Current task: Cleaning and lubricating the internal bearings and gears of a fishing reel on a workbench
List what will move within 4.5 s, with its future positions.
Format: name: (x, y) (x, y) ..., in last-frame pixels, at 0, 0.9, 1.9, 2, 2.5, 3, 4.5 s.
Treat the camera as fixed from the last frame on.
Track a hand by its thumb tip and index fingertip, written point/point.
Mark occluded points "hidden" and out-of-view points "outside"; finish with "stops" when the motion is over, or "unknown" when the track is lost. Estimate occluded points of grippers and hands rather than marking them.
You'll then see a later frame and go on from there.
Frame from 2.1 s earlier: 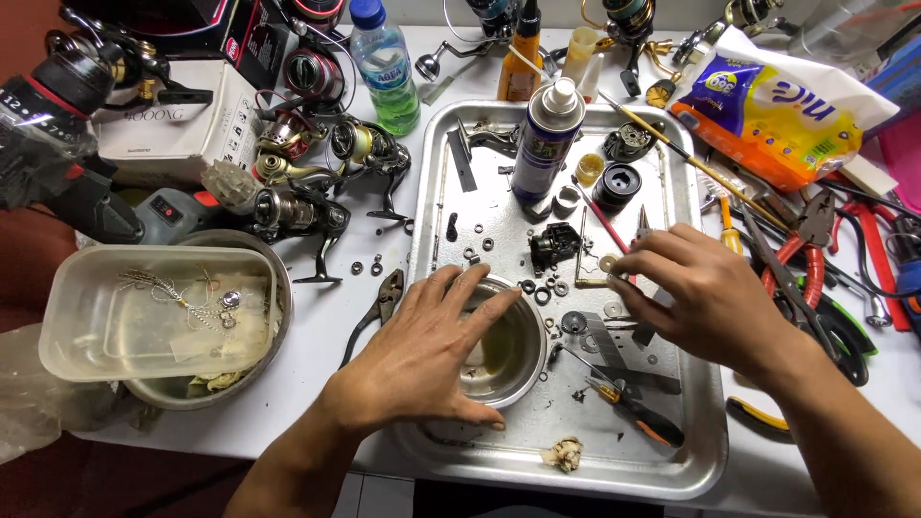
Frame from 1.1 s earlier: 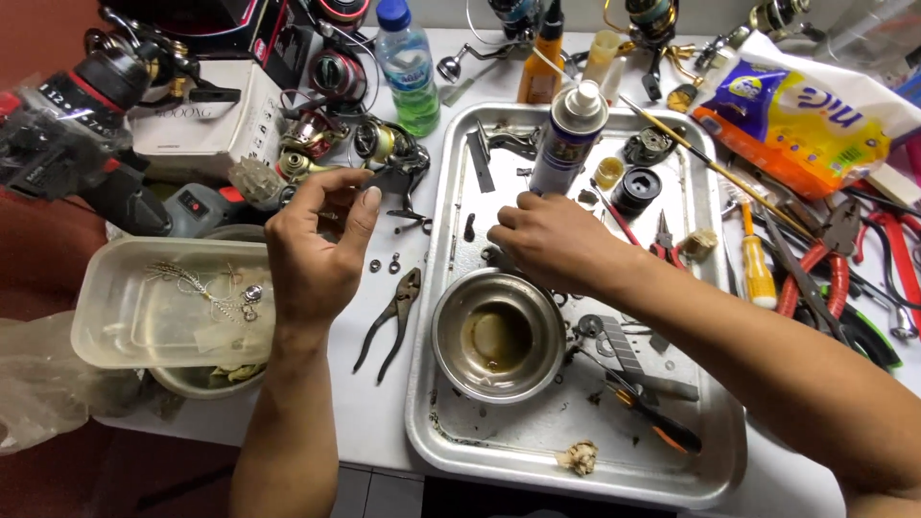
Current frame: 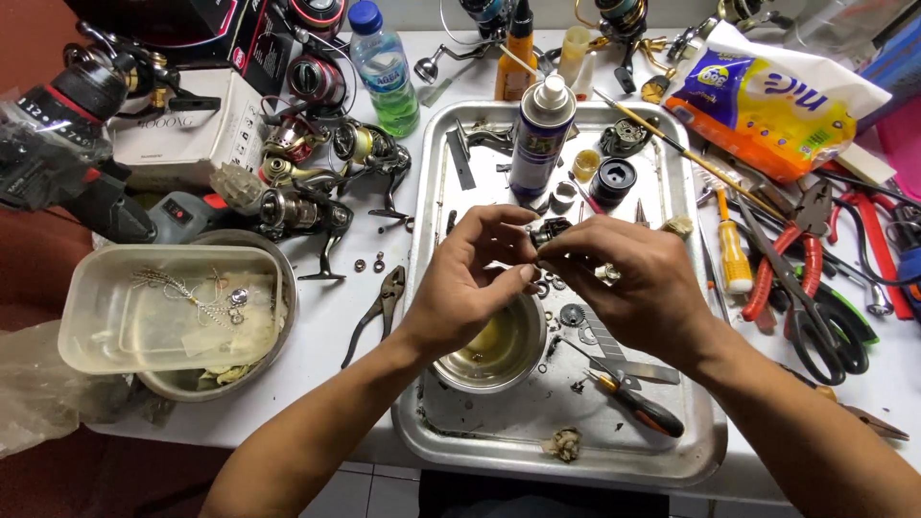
left hand: (532, 268)/(531, 215) (523, 249)/(512, 182) (524, 255)/(516, 199) (526, 256)/(518, 200) (526, 259)/(517, 196) (537, 275)/(532, 209) (533, 284)/(529, 217)
right hand: (550, 260)/(542, 249) (571, 289)/(564, 224) (642, 276)/(589, 236) (624, 279)/(583, 221) (588, 321)/(561, 220) (577, 332)/(545, 232) (577, 376)/(551, 241)

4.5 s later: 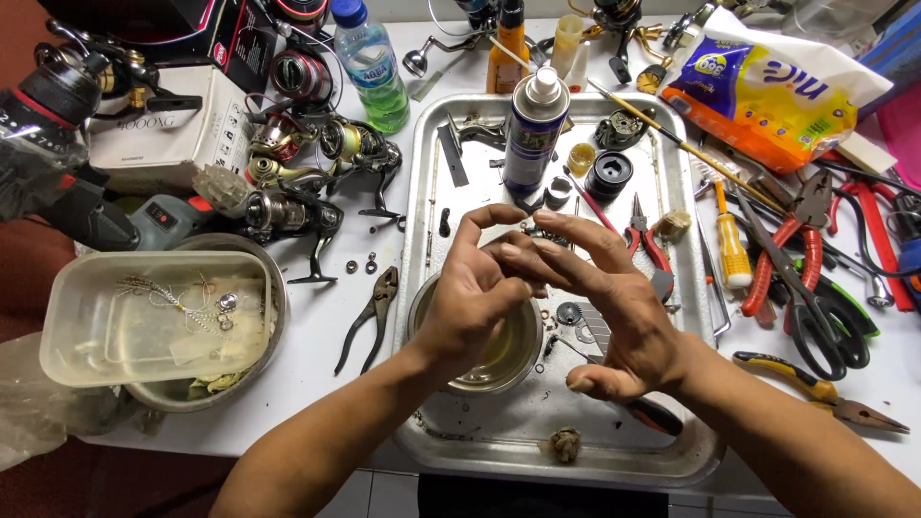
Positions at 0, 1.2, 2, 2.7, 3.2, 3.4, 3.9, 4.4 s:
small metal ball bearing: hidden (517, 265) (522, 271) (513, 263) (506, 256) (502, 253) (491, 244) hidden
left hand: (527, 288)/(521, 218) (511, 274)/(497, 208) (520, 271)/(503, 213) (520, 290)/(507, 213) (500, 262)/(478, 198) (537, 297)/(526, 231) (483, 253)/(457, 191) (508, 274)/(490, 206)
right hand: (573, 387)/(544, 246) (644, 343)/(590, 236) (625, 340)/(550, 263) (589, 367)/(536, 242) (597, 372)/(548, 239) (573, 380)/(519, 253) (648, 357)/(574, 247) (597, 353)/(531, 246)

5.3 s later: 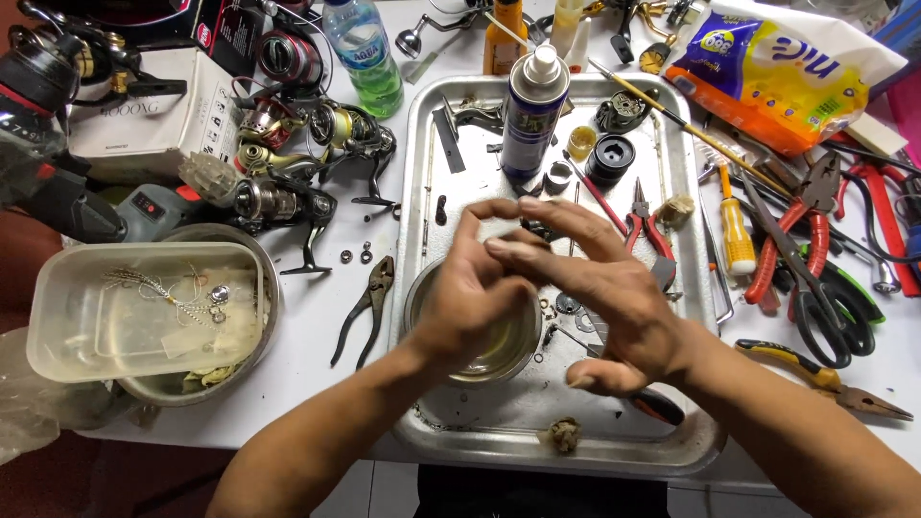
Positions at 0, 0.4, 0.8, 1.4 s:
small metal ball bearing: hidden (514, 253) (491, 231) hidden
left hand: (531, 287)/(519, 215) (511, 260)/(485, 195) (482, 242)/(454, 176) (547, 292)/(531, 221)
right hand: (575, 379)/(515, 252) (646, 352)/(561, 247) (658, 335)/(582, 235) (567, 378)/(505, 256)

